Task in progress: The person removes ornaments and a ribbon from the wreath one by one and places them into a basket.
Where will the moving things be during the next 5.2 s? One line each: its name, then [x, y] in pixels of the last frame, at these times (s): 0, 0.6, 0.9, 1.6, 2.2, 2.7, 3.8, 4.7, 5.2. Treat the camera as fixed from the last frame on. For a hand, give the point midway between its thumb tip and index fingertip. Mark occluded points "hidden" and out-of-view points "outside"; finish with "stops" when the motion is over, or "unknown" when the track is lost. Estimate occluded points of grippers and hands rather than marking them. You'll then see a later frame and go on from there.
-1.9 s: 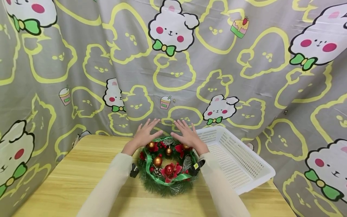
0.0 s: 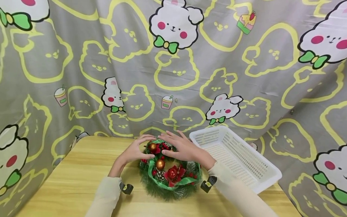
left hand: [155, 148] [153, 150] [152, 153] [154, 152] [153, 155] stops
right hand: [160, 145] [159, 154] [157, 158] unknown

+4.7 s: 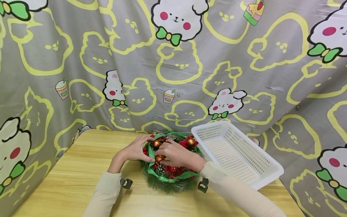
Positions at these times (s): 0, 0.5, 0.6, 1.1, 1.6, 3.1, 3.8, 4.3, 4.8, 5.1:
gold ball ornament: [160, 159] [160, 158] [159, 157] [160, 152] [166, 138] [224, 130] [222, 138] [221, 140] [215, 143] [215, 143]
right hand: [157, 162] [157, 160] [157, 160] [158, 154] [165, 139] [224, 129] [222, 139] stops

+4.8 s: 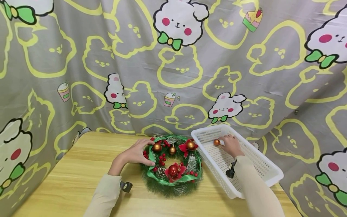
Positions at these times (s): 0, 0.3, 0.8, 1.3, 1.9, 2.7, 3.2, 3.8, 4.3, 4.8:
right hand: [220, 143] [220, 142] [220, 137] [214, 117] [173, 124] [156, 145] [154, 148] [155, 148] [155, 148] [159, 146]

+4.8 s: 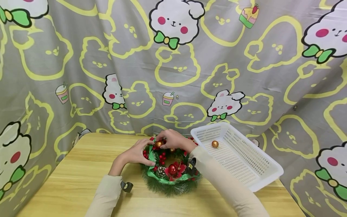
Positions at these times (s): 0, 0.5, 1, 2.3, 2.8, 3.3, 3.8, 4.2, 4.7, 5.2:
gold ball ornament: [159, 144] [168, 135] [188, 126] [223, 136] [223, 139] [222, 141] stops
right hand: [158, 146] [167, 137] [188, 127] [223, 137] [223, 140] [223, 142] [222, 143] [221, 144] [221, 143] [221, 135]

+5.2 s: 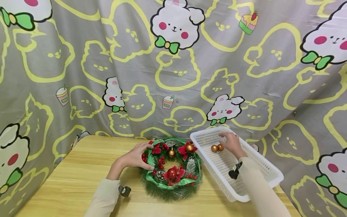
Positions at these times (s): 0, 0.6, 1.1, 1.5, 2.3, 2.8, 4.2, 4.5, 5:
red ball ornament: [172, 174] [172, 174] [172, 174] [172, 174] [172, 172] [172, 170] [184, 131] [194, 126] [208, 124]
right hand: [220, 139] [203, 122] [174, 143] [167, 160] [167, 176] [166, 175] [180, 134] [191, 128] [206, 126]

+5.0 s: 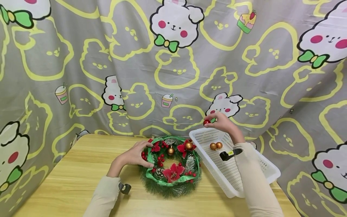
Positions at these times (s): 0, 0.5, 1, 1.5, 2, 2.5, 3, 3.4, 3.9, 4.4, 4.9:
red ball ornament: [207, 122] [212, 130] [212, 134] [210, 137] [209, 139] [209, 141] [209, 143] [210, 144] [210, 144] [206, 147] [209, 147]
right hand: [205, 124] [211, 130] [211, 133] [209, 138] [207, 140] [207, 143] [207, 145] stops

